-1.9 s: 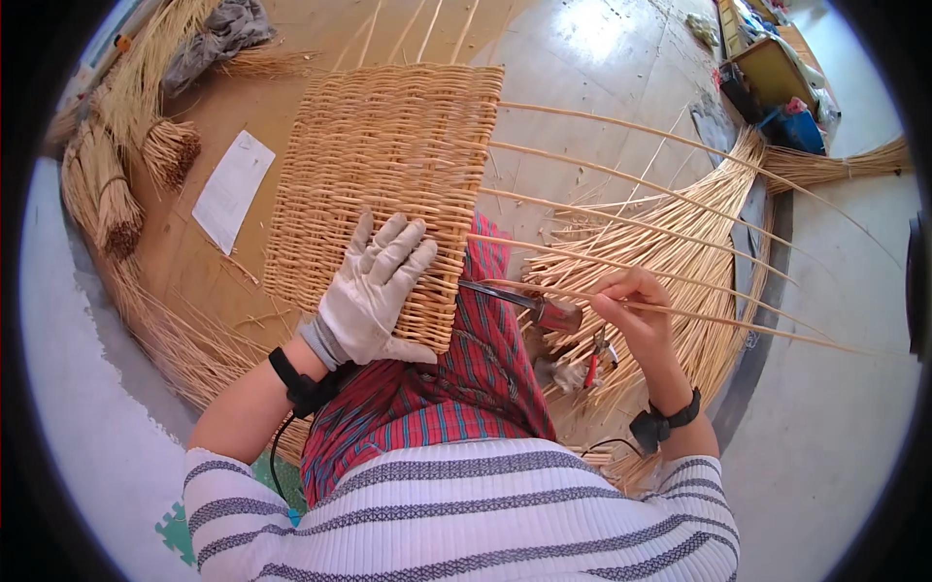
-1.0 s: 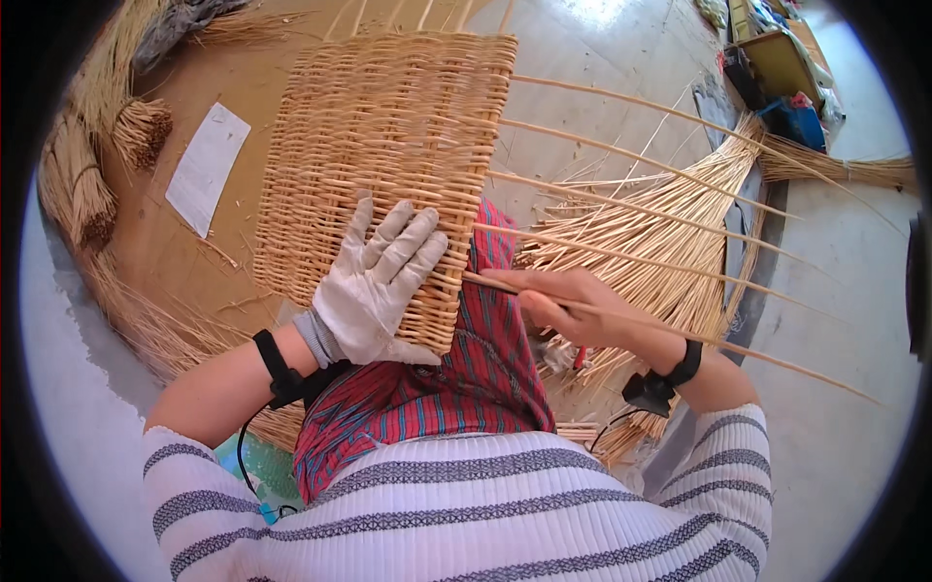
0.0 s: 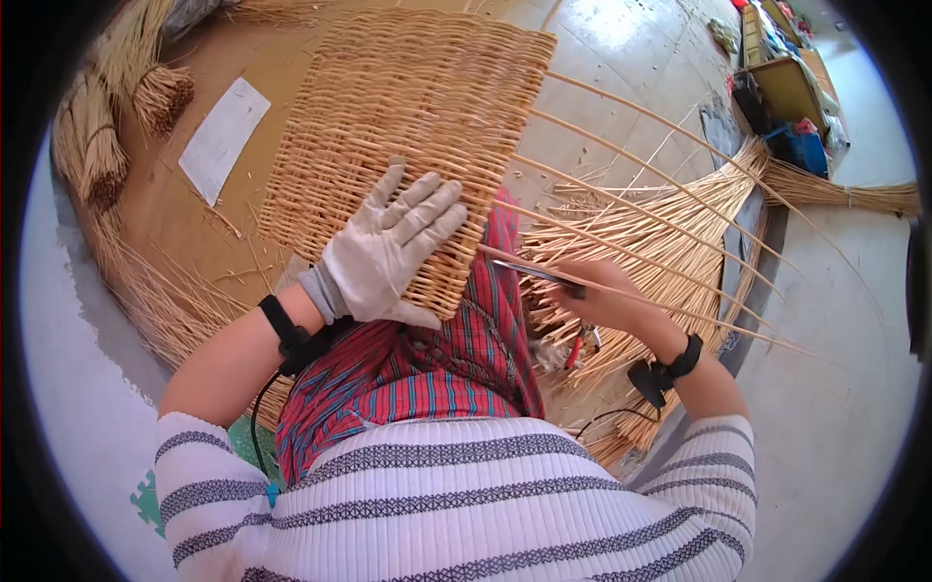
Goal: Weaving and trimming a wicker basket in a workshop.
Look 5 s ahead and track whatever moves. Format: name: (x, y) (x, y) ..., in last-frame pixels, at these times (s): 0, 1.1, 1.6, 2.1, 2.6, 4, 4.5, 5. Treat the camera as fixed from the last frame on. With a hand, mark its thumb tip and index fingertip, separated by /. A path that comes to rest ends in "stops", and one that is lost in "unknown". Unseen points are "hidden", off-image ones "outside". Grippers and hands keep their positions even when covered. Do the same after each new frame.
wooden-handled metal awl: (550, 279) (529, 330) (516, 323) (520, 326) (517, 321) (530, 306) stops
single willow rod: hidden hidden hidden hidden hidden (636, 324) (683, 328) (617, 345)
left hand: (440, 330)/(462, 205) (446, 326)/(469, 209) (443, 324)/(468, 213) (439, 324)/(469, 227) (437, 329)/(474, 231) (451, 324)/(471, 220) unknown
right hand: (559, 303)/(564, 286) (549, 366)/(526, 327) (548, 345)/(517, 324) (536, 351)/(504, 321) (530, 353)/(489, 314) (633, 324)/(645, 319) (629, 320)/(644, 320) (582, 339)/(582, 326)

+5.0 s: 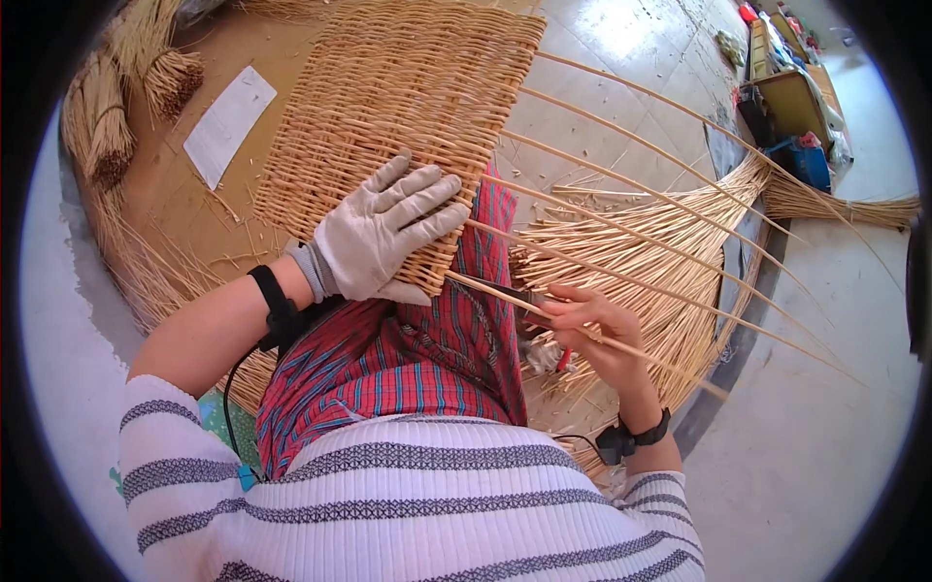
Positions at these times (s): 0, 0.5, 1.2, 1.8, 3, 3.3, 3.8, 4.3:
woven wicker panel: (400, 134) (396, 136) (390, 135) (376, 128) (397, 157) (426, 217) (414, 241) (408, 252)
wooden-handled metal awl: (513, 295) (513, 295) (514, 298) (528, 289) (294, 322) (408, 246) (399, 286) (426, 371)
single willow rod: (597, 336) (596, 309) (605, 332) stops
left hand: (425, 309)/(460, 207) (425, 307)/(462, 207) (432, 308)/(469, 204) (433, 306)/(462, 195) (296, 244)/(279, 207) (318, 318)/(326, 282) (315, 148)/(306, 73) (316, 223)/(296, 142)
right hand: (562, 331)/(561, 316) (510, 285)/(478, 272) (514, 319)/(520, 300) (519, 319)/(534, 309) (332, 364)/(326, 294) (406, 288)/(417, 253) (416, 310)/(423, 283) (441, 330)/(433, 274)

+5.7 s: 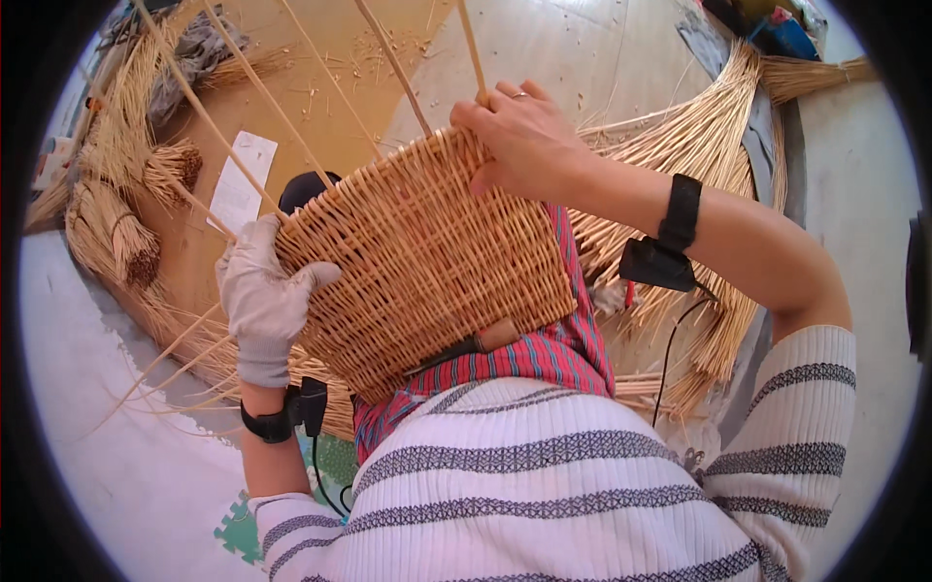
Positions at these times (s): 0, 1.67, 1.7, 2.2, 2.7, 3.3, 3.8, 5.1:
woven wicker panel: (430, 262) (450, 266) (452, 264) (448, 262) (467, 257) (451, 258) (457, 255) (457, 247)
red-handled pruning shears: (629, 294) (629, 275) (630, 276) (625, 273) (615, 297) (553, 303) (562, 297) (562, 297)
loose white work glove: hidden (580, 295) (580, 295) (580, 295) (580, 295) (580, 295) (556, 302) (569, 212)
left hand: (324, 267)/(288, 222) (444, 278)/(419, 211) (444, 278)/(419, 211) (445, 276)/(422, 208) (458, 269)/(442, 204) (448, 265)/(429, 204) (450, 262)/(433, 204) (452, 259)/(434, 199)
right hand: (478, 190)/(462, 125) (602, 290)/(612, 279) (603, 291)/(613, 278) (604, 285)/(607, 282) (577, 300)/(594, 296) (529, 306)/(537, 301) (553, 311)/(558, 305) (535, 241)/(554, 246)

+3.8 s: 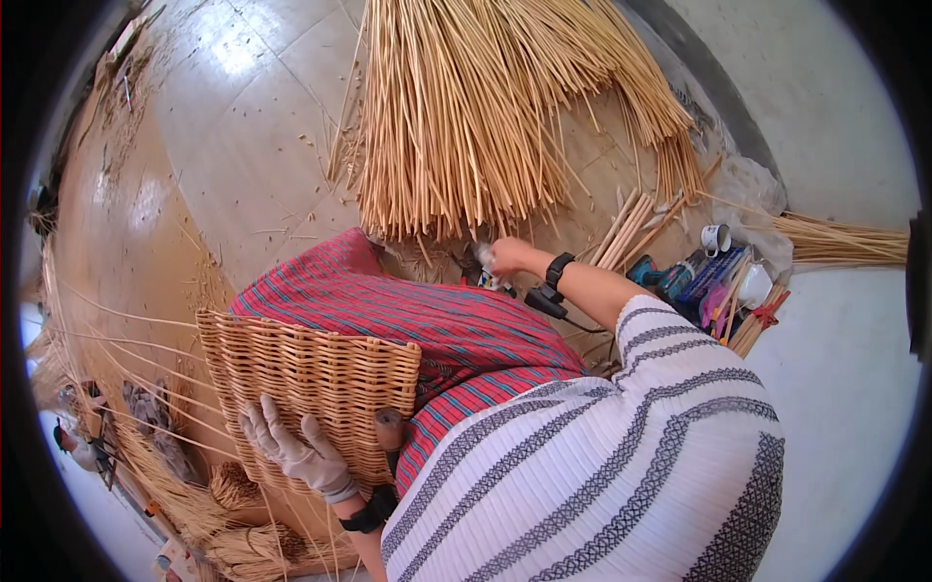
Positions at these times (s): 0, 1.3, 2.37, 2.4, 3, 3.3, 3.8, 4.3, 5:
loose white work glove: (485, 258) (366, 229) stops
right hand: (491, 267)/(492, 256) (414, 248)/(434, 226) (511, 194)/(516, 175) (512, 193)/(518, 173) (511, 182)/(524, 170) (460, 211)/(472, 187) (482, 202)/(491, 186) (519, 193)/(516, 203) (529, 176)/(530, 174)

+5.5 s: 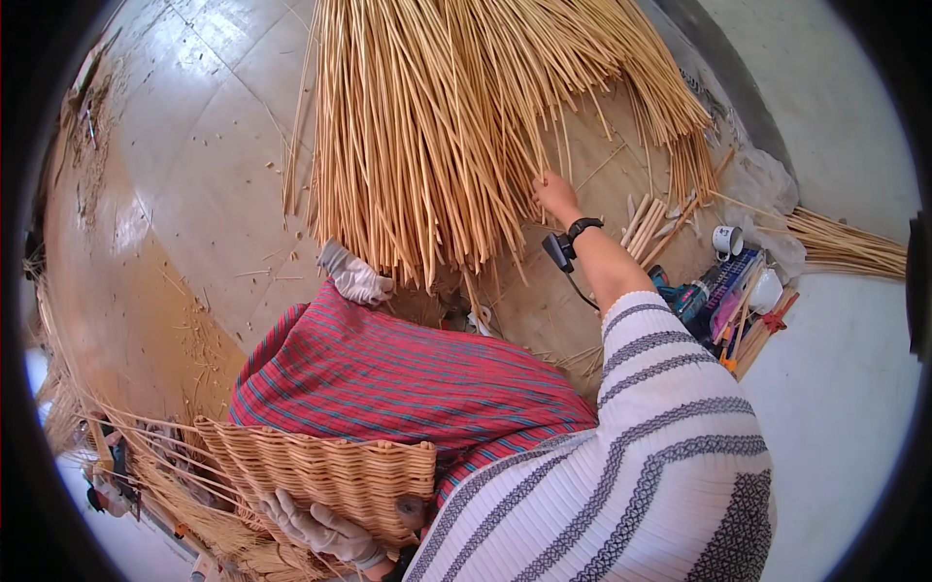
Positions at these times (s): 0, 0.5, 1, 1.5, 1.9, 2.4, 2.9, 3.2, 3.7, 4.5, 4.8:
woven wicker panel: (323, 483) (323, 483) (323, 481) (324, 480) (324, 478) (323, 479) (323, 477) (324, 473) (327, 468) stops
small bunch of willow rods: hidden hidden hidden hidden hidden hidden hidden hidden (540, 150) (529, 115) (509, 134)
right hand: (534, 183)/(536, 185) (535, 191)/(529, 185) (540, 190)/(538, 189) (541, 190)/(544, 172) (543, 177)/(542, 171) (535, 179)/(539, 175) (530, 185)/(533, 182) (526, 187)/(533, 181) (531, 189)/(528, 191) (515, 182)/(516, 186) (520, 221)/(525, 231)

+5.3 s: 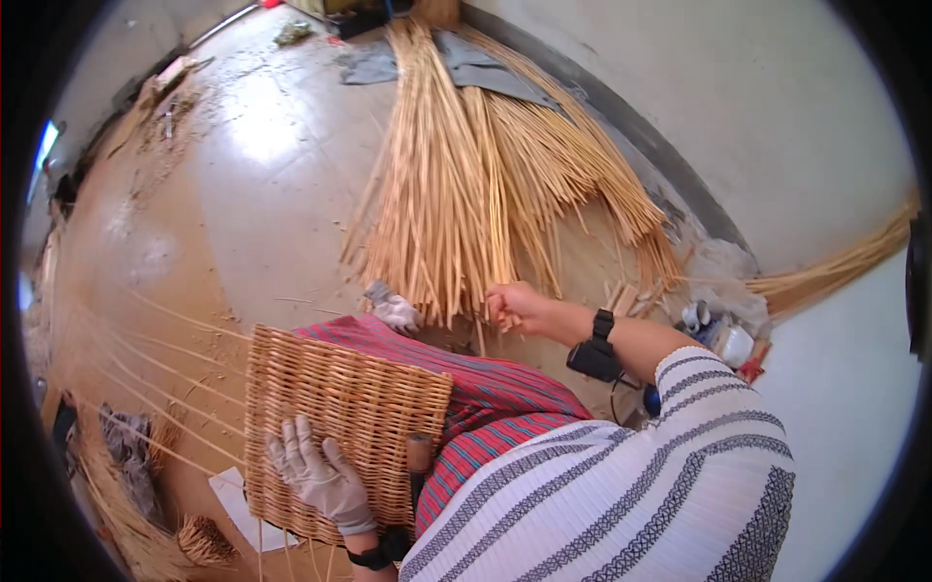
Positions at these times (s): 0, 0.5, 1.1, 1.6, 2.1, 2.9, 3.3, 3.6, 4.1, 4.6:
woven wicker panel: (342, 434) (322, 424) (333, 440) stops
red-handled pruning shears: (467, 345) (467, 345) (467, 345) (467, 345) hidden hidden (461, 326) (425, 310) (276, 239) (214, 390)
small bunch of willow rods: (498, 233) (113, 497) (341, 450) (380, 448) (356, 507) (319, 443) (308, 423) (292, 446) (241, 481) (225, 474)
left hand: (322, 443)/(296, 423) (321, 448)/(298, 432) (343, 486)/(325, 464) (384, 488)/(372, 479) (419, 469)/(394, 468) (343, 469)/(344, 457) (340, 451)/(341, 441) (317, 472)/(320, 470) (276, 504)/(281, 504) (264, 516)/(271, 510)
right hand: (483, 299)/(486, 307) outside (366, 407)/(351, 392) (465, 353)/(463, 350) (478, 366)/(480, 367) (483, 345)/(485, 340) (470, 320)/(466, 324) (462, 350)/(458, 365) (275, 276)/(268, 250) (211, 419)/(198, 381)

